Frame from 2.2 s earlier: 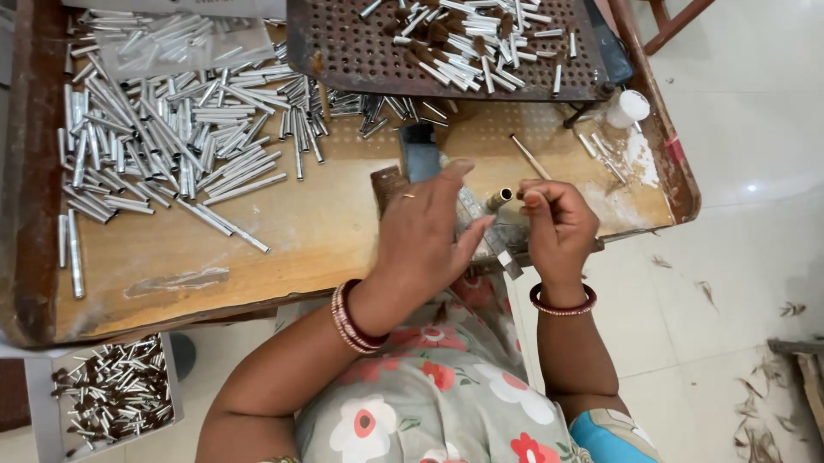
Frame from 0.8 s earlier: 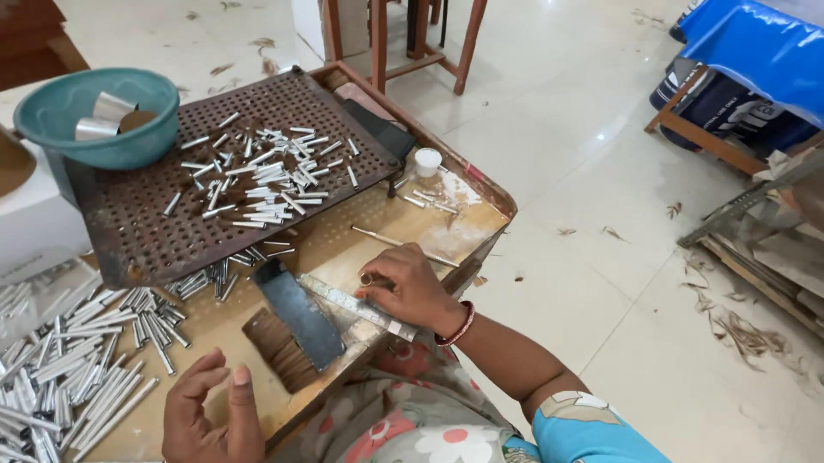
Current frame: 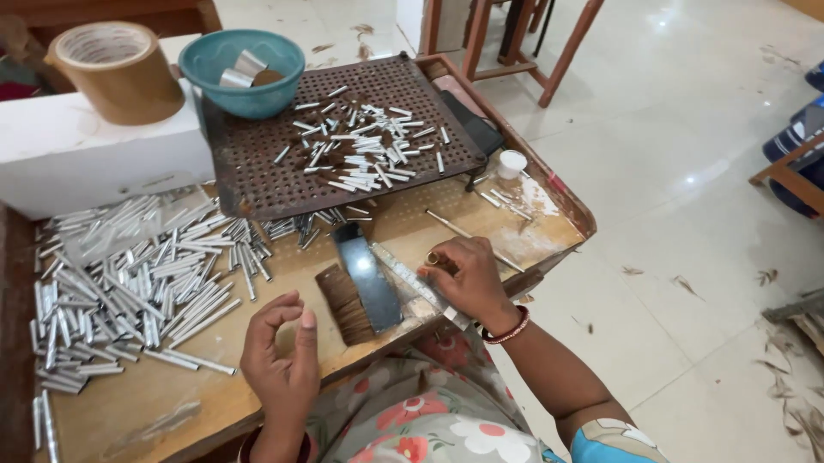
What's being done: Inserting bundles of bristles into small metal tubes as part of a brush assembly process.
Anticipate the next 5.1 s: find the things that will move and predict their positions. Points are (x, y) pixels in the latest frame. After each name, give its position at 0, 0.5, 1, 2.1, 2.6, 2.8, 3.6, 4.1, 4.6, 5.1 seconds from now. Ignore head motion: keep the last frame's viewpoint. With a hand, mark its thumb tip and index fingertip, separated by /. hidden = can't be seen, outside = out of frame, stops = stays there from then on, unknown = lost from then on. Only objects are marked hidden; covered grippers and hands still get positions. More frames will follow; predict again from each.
small brass cylinder mould: (438, 261) (428, 266) (398, 276) stops
small silver metal tube: hidden hidden hidden hidden hidden hidden (393, 346) (376, 355) (378, 357) (410, 325)
small tuft of brown bristles: (433, 258) (433, 261) (427, 258) (392, 330) (412, 311) (407, 312) (408, 342) (397, 348) (387, 352) (427, 321)
left hand: (304, 315)/(297, 312) (304, 326)/(290, 322) (323, 318)/(308, 309) (364, 324)/(360, 321) (177, 302)/(182, 298) (180, 303)/(170, 290) (378, 359)/(373, 340) (368, 361)/(364, 349) (376, 367)/(366, 354) (295, 335)/(294, 314)
right hand: (420, 276)/(433, 263) (423, 279)/(437, 265) (425, 255)/(431, 254) (392, 324)/(404, 320) (415, 303)/(427, 295) (412, 306)/(423, 297) (417, 336)/(419, 330) (397, 413)/(396, 327) (414, 415)/(397, 325) (420, 327)/(422, 318)

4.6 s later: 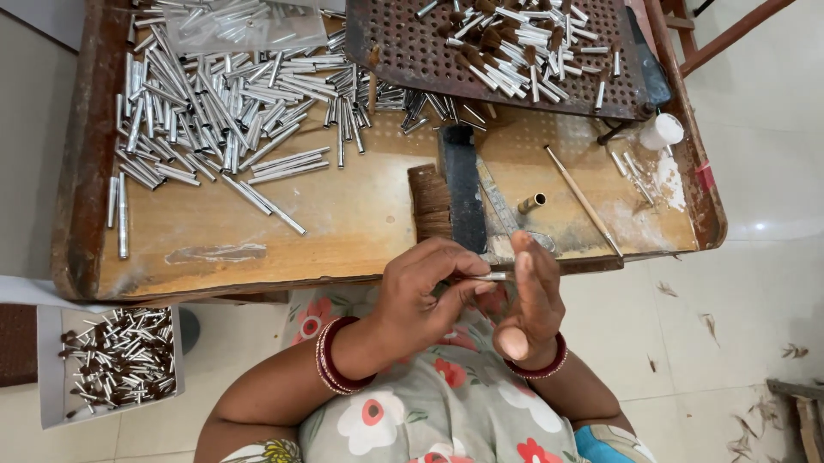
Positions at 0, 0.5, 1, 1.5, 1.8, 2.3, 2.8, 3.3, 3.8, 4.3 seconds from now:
thin wooden rod with metal tips: (583, 199) (583, 199) (583, 199) (513, 274) (503, 269) (581, 180) stops
small silver metal tube: (489, 277) (522, 258) (442, 240) (433, 227) (445, 235) (495, 275) (490, 293) (487, 285) (541, 302) (535, 309)
small tuft of brown bristles: (511, 277) (547, 263) (498, 251) (451, 239) (424, 221) (481, 266) (475, 282) (478, 275) (538, 293) (529, 296)
left hand: (481, 284)/(480, 268) (409, 218)/(421, 196) (448, 248)/(447, 239) (427, 231)/(429, 220) (440, 241)/(439, 236) (492, 280)/(494, 265) (472, 272)/(478, 274) (484, 284)/(488, 280) (512, 314)/(506, 287) (493, 333)/(480, 315)
right hand: (517, 347)/(529, 253) (534, 265)/(537, 256) (581, 201)/(599, 189) (517, 277)/(530, 272) (508, 275)/(520, 269) (509, 291)/(514, 262) (493, 305)/(500, 287) (491, 307)/(501, 290) (534, 306)/(551, 297) (546, 315)/(542, 302)

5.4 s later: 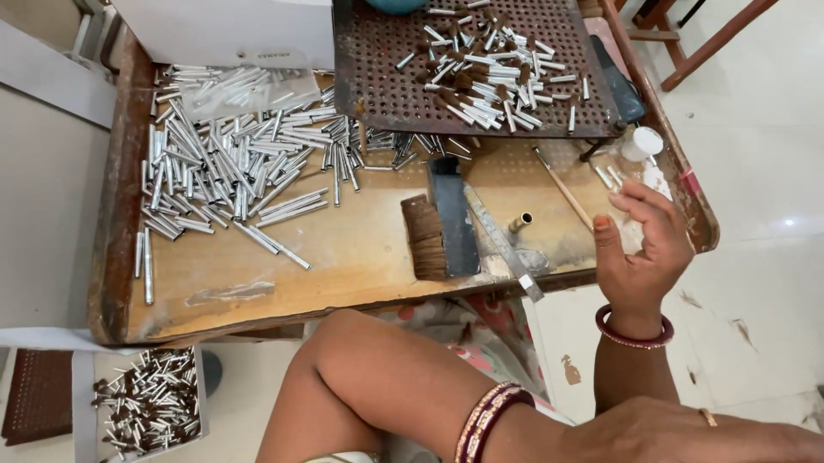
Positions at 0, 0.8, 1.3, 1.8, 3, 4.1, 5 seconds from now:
small tuft of brown bristles: hidden hidden hidden hidden hidden (412, 275) (465, 290)
right hand: (597, 211)/(616, 200) outside/(782, 449) unknown

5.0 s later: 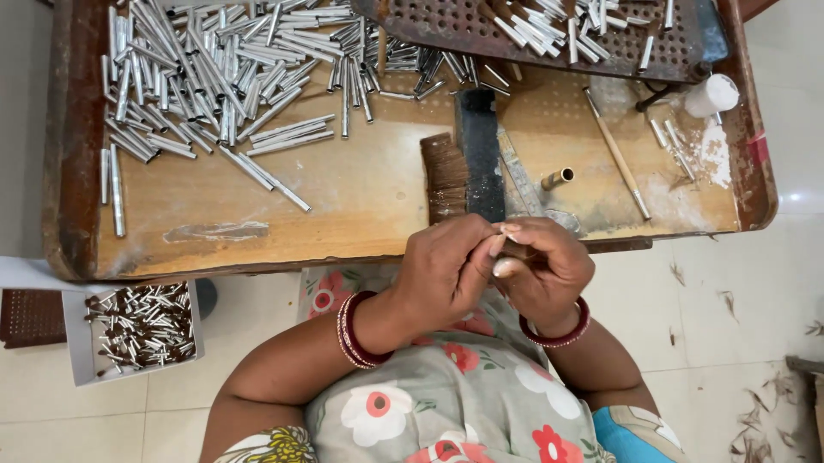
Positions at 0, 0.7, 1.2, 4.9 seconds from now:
small brass cylinder mould: (558, 179) (558, 179) (558, 179) (591, 168)
small tuft of brown bristles: (506, 244) (593, 178) (570, 174) (574, 165)
left hand: (500, 240)/(493, 246) (557, 189)/(598, 123) (541, 194)/(580, 112) unknown
right hand: (503, 256)/(514, 237) (589, 171)/(584, 175) (546, 225)/(584, 152) (553, 173)/(574, 162)

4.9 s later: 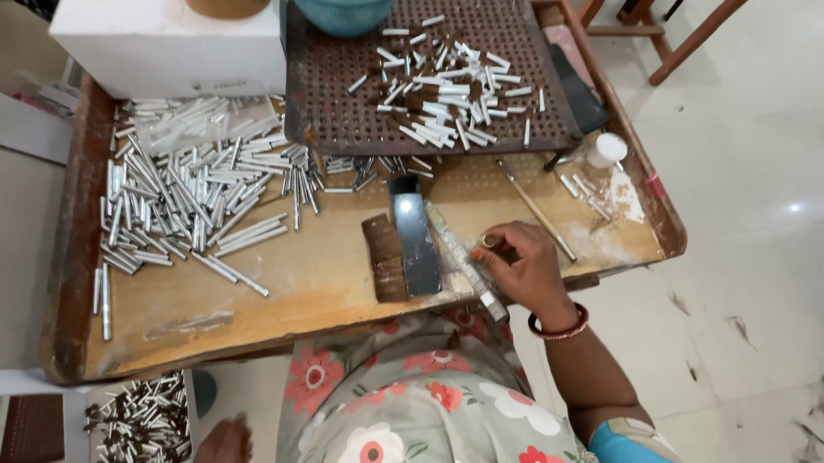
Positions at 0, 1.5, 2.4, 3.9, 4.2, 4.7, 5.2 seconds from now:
small brass cylinder mould: (493, 243) (468, 239) stops
small silver metal tube: hidden hidden hidden hidden hidden (462, 313) (436, 292)
small tuft of brown bristles: (491, 239) (490, 238) (467, 280) (505, 270) (508, 271) (468, 283) (454, 290)
right hand: (475, 249)/(490, 237) (490, 234)/(498, 228) (487, 281)/(483, 275) (503, 272)/(508, 262) (501, 275)/(506, 265) (471, 283)/(473, 276) (463, 286)/(461, 279)

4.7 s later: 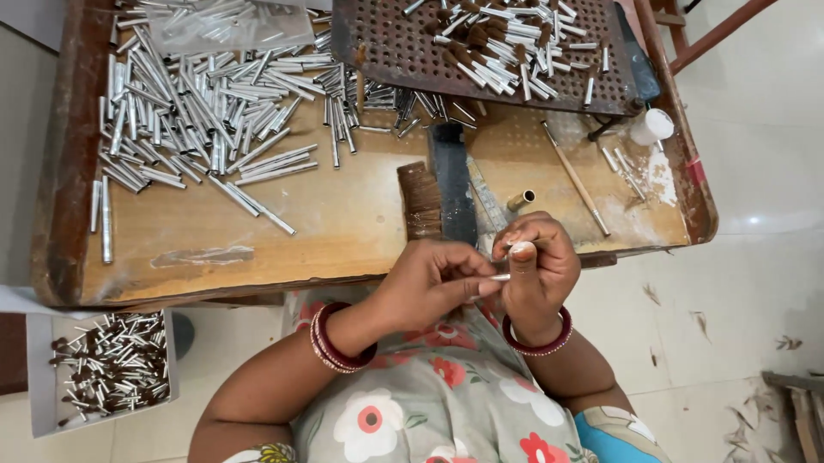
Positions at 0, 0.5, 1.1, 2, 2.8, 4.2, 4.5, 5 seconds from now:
thin wooden rod with metal tips: (575, 177) (575, 177) (575, 177) (575, 177) (503, 257) (552, 192) stops
small silver metal tube: (496, 278) (479, 253) (478, 257) (471, 252) (426, 206) (482, 275) (486, 272) (518, 280)
small tuft of brown bristles: (515, 247) (497, 253) (494, 259) (491, 260) (444, 217) (466, 259) (475, 258) (510, 270)
left hand: (488, 278)/(489, 273) (458, 254)/(465, 241) (458, 255)/(462, 245) (473, 261)/(473, 247) (425, 213)/(429, 206) (461, 249)/(465, 254) (465, 255)/(471, 253) (505, 297)/(499, 274)
right hand: (522, 247)/(518, 241) (511, 250)/(504, 242) (484, 273)/(495, 241) (493, 270)/(493, 251) (509, 260)/(522, 255) (486, 289)/(494, 277) (487, 285)/(494, 275) (517, 296)/(536, 281)

